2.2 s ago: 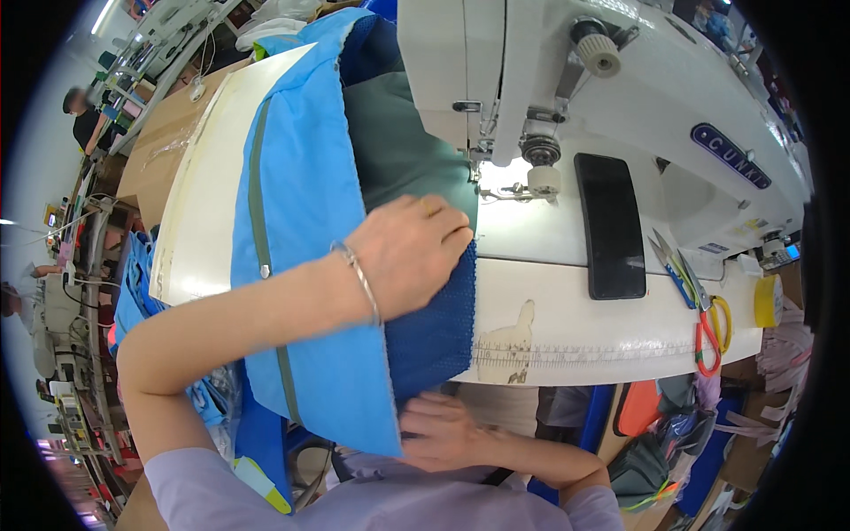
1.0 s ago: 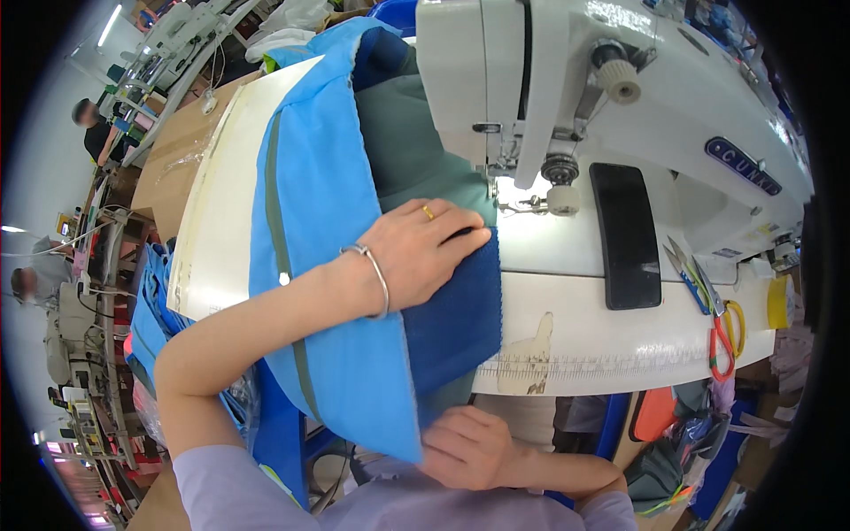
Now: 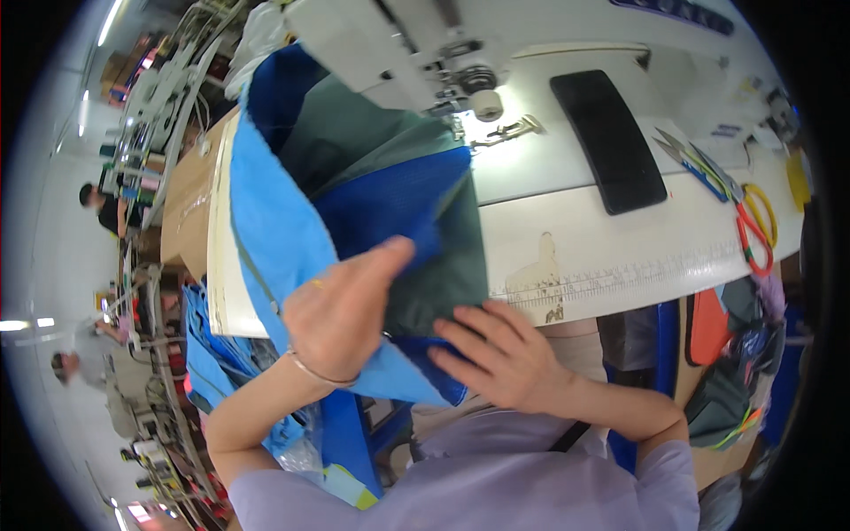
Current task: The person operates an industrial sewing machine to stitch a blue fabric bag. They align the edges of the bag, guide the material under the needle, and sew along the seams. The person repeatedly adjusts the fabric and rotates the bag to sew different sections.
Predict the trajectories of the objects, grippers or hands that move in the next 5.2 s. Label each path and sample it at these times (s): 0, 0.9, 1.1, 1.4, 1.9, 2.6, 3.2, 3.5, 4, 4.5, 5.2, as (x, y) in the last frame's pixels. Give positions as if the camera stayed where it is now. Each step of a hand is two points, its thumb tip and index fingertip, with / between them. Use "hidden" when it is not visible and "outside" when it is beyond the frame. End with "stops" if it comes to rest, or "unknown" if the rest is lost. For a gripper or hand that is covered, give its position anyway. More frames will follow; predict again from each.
blue fabric bag with green and mesh lining: (348, 223) (356, 226) (356, 229) (361, 229) (355, 224) (351, 219) (356, 216) (355, 203) (350, 181) (344, 187) (352, 200)
left hand: (377, 275)/(393, 231) (336, 259)/(362, 213) (382, 320)/(414, 284) (358, 309)/(389, 276) (367, 321)/(415, 275) (451, 275)/(456, 229) (470, 274)/(484, 220) (463, 254)/(478, 204) (433, 262)/(465, 200) (352, 236)/(397, 190) (436, 289)/(475, 245)
right hand: (462, 371)/(449, 353) (434, 367)/(424, 340) (449, 372)/(446, 349) (447, 366)/(440, 343) (466, 330)/(455, 303) (489, 327)/(479, 304) (527, 324)/(504, 302) (529, 303)/(506, 283) (509, 255)/(491, 239) (497, 284)/(487, 263) (506, 321)/(491, 299)

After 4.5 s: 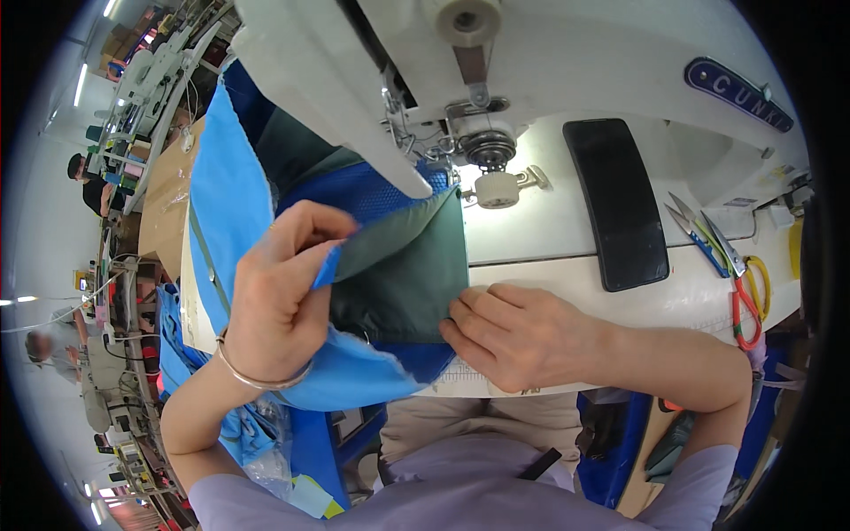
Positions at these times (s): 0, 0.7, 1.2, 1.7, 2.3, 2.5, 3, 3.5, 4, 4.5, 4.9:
blue fabric bag with green and mesh lining: (319, 232) (328, 238) (327, 212) (322, 224) (293, 225) (295, 224) (299, 231) (306, 250) (301, 244) stops
left hand: (325, 290)/(376, 247) (412, 340)/(457, 303) (419, 285)/(463, 259) (373, 388)/(385, 352) (411, 273)/(437, 238) (416, 263)/(441, 236) (410, 272)/(445, 244) (418, 267)/(441, 244) (399, 271)/(434, 248) (411, 270)/(438, 254) (407, 271)/(444, 250)
right hand: (476, 343)/(467, 321) (481, 379)/(468, 358) (474, 358)/(454, 335) (467, 355)/(443, 324) (461, 370)/(444, 339) (462, 367)/(445, 339) (459, 365)/(452, 337) (460, 368)/(454, 340) (461, 363)/(457, 340) (460, 365)/(463, 348) (459, 363)/(462, 347)

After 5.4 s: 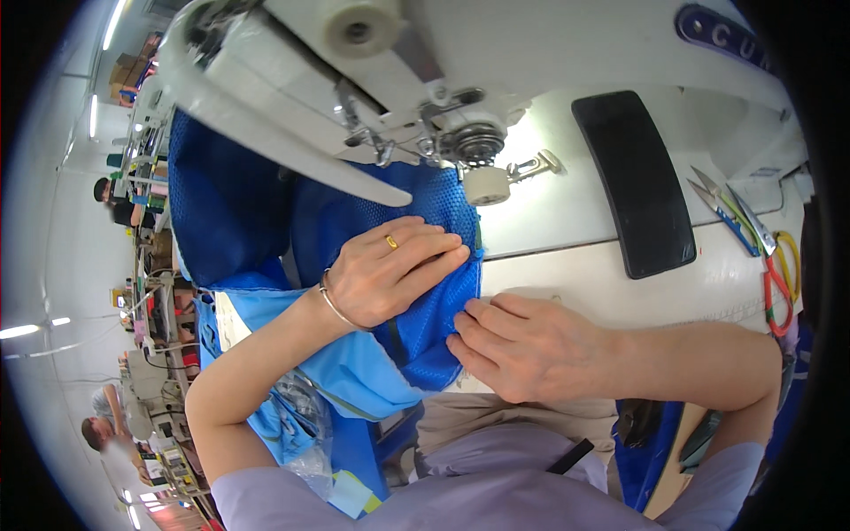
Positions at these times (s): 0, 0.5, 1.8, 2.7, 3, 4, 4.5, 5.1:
blue fabric bag with green and mesh lining: (319, 252) (329, 241) (341, 208) (335, 202) (334, 202) (316, 237) (309, 248) (319, 245)
left hand: (432, 274)/(458, 247) (439, 274)/(465, 254) (436, 204)/(453, 191) (436, 182)/(454, 171) (443, 174)/(459, 163) (425, 216)/(427, 194) (401, 210)/(410, 199) (430, 232)/(438, 218)
right hand: (483, 356)/(481, 337) (492, 360)/(468, 334) (488, 316)/(469, 272) (492, 293)/(474, 244) (493, 286)/(476, 234) (498, 299)/(461, 284) (492, 320)/(459, 307) (492, 311)/(468, 302)

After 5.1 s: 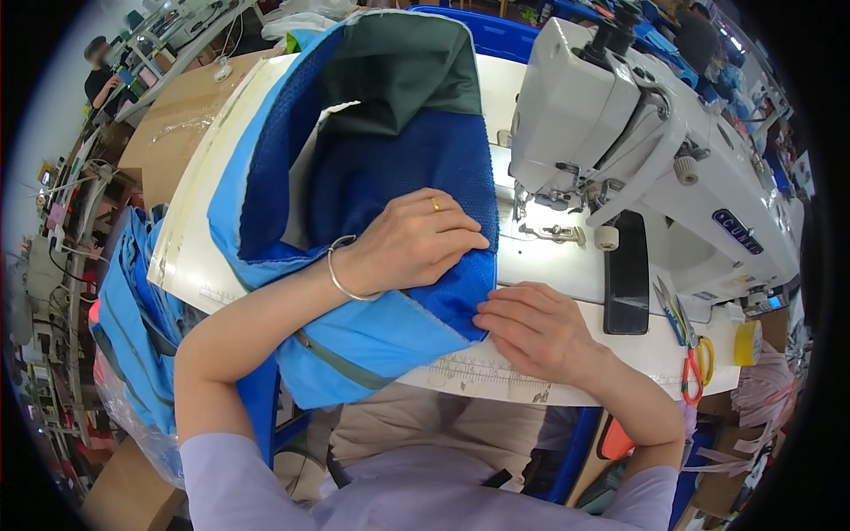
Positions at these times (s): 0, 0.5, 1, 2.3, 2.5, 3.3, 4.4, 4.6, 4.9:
blue fabric bag with green and mesh lining: (356, 212) (383, 187) (389, 185) (376, 183) (378, 185) (256, 190) (302, 189) (247, 138) (235, 147)
left hand: (463, 248)/(481, 240) (490, 218)/(507, 215) (493, 218)/(511, 214) (503, 197)/(502, 189) (498, 189)/(496, 183) (411, 265)/(441, 245) (279, 337)/(266, 315) (135, 258)/(149, 235) (126, 266)/(132, 249)
right hand: (494, 331)/(484, 317) (510, 309)/(504, 286) (512, 307)/(507, 285) (529, 289)/(521, 257) (526, 287)/(518, 256) (525, 470)/(514, 476) (534, 369)/(538, 350) (530, 371)/(528, 357) (527, 370)/(525, 357)

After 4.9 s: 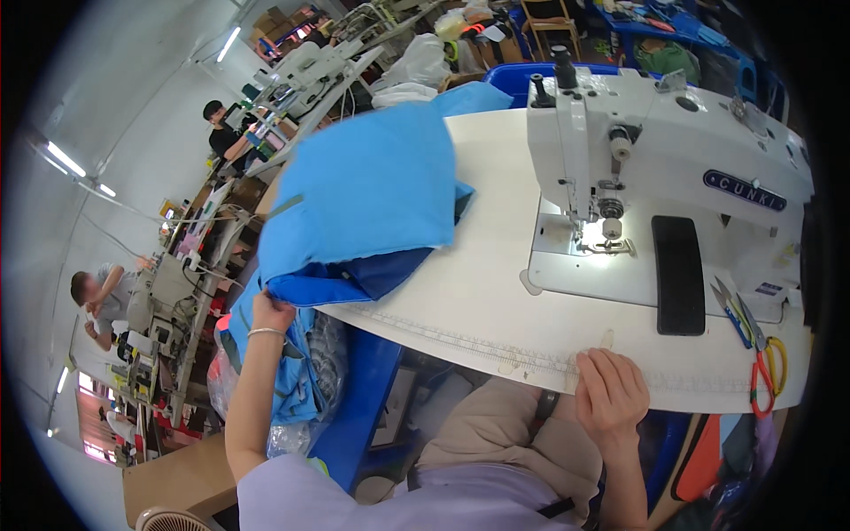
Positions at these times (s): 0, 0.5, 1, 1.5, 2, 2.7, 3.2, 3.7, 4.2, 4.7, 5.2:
blue fabric bag with green and mesh lining: (365, 202) (378, 228) (382, 231) (518, 86) hidden hidden hidden hidden hidden hidden hidden
blue fabric bag with green and mesh lining: (286, 352) (286, 352) (286, 352) (286, 352) (269, 337) (201, 334) (145, 338) (329, 258) (340, 286) (436, 331) (443, 279)
left hand: (268, 283)/(275, 271) (283, 285)/(294, 275) (300, 281)/(315, 275) (370, 192)/(369, 177) (277, 319)/(272, 319) (155, 223)/(155, 219) (105, 79)/(111, 75) (277, 87)/(277, 75) (343, 16)/(353, 4) (495, 272)/(500, 277) (524, 227)/(513, 201)
right hand: (590, 372)/(585, 357) (592, 373)/(589, 360) (593, 375)/(590, 359) (596, 369)/(597, 358) (623, 356)/(618, 342) (619, 354)/(614, 341) (572, 357)/(576, 324) (447, 347)/(460, 269) (377, 399)/(367, 362) (448, 357)/(442, 321) (497, 298)/(493, 289)

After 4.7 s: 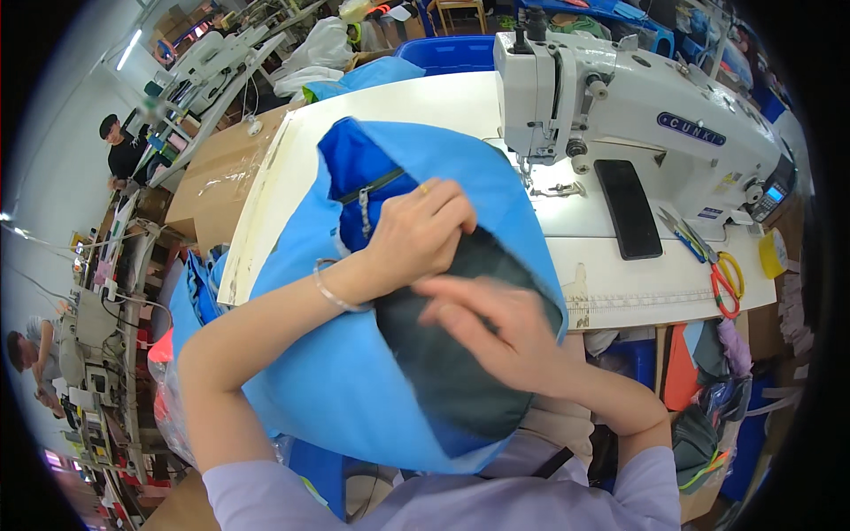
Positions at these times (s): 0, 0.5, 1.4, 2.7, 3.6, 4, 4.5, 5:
blue fabric bag with green and mesh lining: (405, 299) (400, 242) (427, 265) (414, 285) (424, 267) (427, 257) (424, 256) (418, 277)
left hand: (459, 225)/(468, 228) (490, 172)/(469, 150) (514, 190)/(510, 180) (504, 259)/(522, 220) (507, 237)/(514, 194) (499, 232)/(508, 195) (501, 247)/(521, 218) (440, 266)/(464, 264)
right hand: (442, 318)/(425, 281) (466, 250)/(453, 245) (476, 367)/(461, 372) (466, 408)/(455, 402) (516, 361)/(525, 336) (535, 297)/(529, 248) (535, 315)/(526, 289) (512, 421)/(504, 408)

